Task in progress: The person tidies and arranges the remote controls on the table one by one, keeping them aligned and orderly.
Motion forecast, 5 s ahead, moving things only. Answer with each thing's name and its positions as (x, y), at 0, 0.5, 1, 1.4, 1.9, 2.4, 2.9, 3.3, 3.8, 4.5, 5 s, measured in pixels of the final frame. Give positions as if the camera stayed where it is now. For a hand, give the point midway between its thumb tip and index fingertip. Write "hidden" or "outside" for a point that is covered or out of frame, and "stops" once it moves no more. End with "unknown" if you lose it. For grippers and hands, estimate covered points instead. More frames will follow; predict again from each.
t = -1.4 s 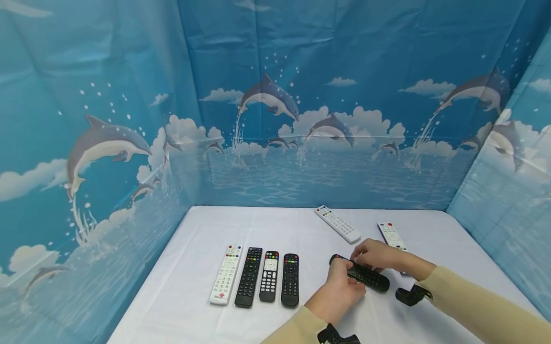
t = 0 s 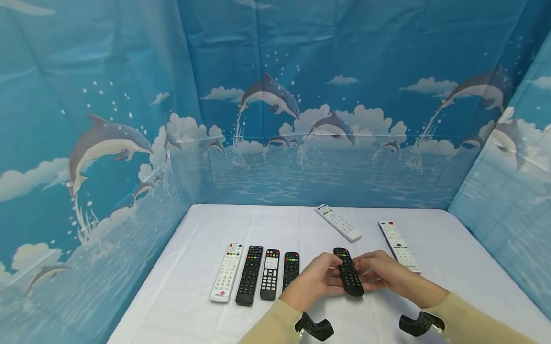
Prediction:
black remote control with rounded ends: (348, 271) (340, 269) (320, 274) (315, 277) (314, 280) stops
left hand: (351, 263) (343, 261) (323, 266) (318, 267) (317, 263) (314, 260) (316, 259) (318, 247) (327, 216) (325, 210) (331, 217)
right hand: (364, 264) (356, 262) (339, 266) (333, 271) (333, 276) (333, 275) (333, 276) (335, 263) (346, 223) (355, 202) (354, 212)

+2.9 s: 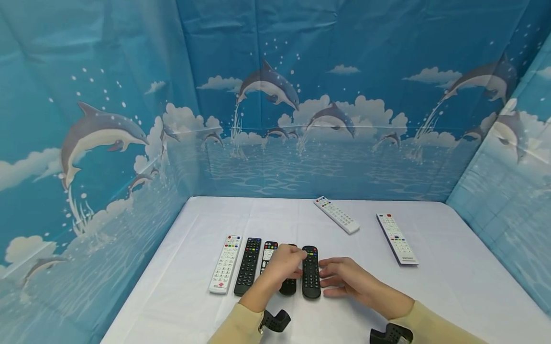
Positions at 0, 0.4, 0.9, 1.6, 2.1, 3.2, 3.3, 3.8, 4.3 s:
left hand: (314, 252) (316, 240) (325, 209) (324, 203) (330, 210) (337, 216) (337, 215) (336, 216) (335, 225)
right hand: (331, 269) (333, 256) (345, 216) (354, 195) (353, 205) (350, 213) (351, 213) (349, 215) (349, 223)

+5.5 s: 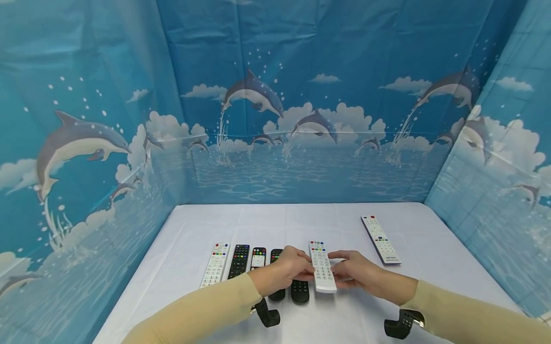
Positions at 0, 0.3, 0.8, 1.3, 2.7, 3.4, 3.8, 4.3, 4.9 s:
white remote control with gray buttons: (321, 267) (320, 269) (321, 271) (320, 276) (324, 289) stops
white remote control with dark blue edges: (380, 239) (380, 239) (380, 239) (380, 239) (380, 239) (380, 239) (387, 253) (387, 255) (393, 254)
left hand: (323, 266) (322, 269) (322, 272) (323, 273) (348, 233) (366, 227) (378, 232) (376, 238) (382, 240)
right hand: (338, 263) (337, 266) (338, 269) (339, 272) (376, 230) (402, 227) (400, 234) (395, 238) (396, 237)

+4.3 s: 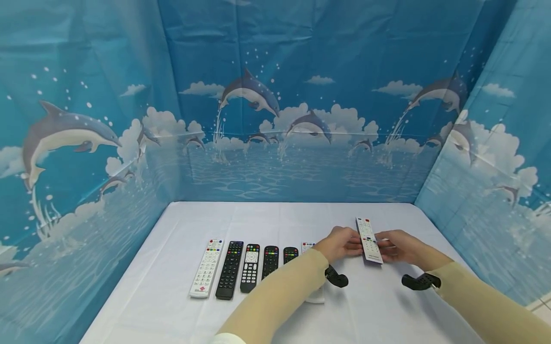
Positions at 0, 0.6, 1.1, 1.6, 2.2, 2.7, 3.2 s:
white remote control with dark blue edges: (369, 240) (370, 240) (368, 236) (352, 239) (336, 253) (333, 268) (334, 269)
left hand: (368, 236) (373, 238) (370, 235) (354, 239) (338, 253) (334, 267) (331, 262)
right hand: (386, 237) (387, 236) (384, 231) (368, 236) (353, 249) (348, 264) (351, 266)

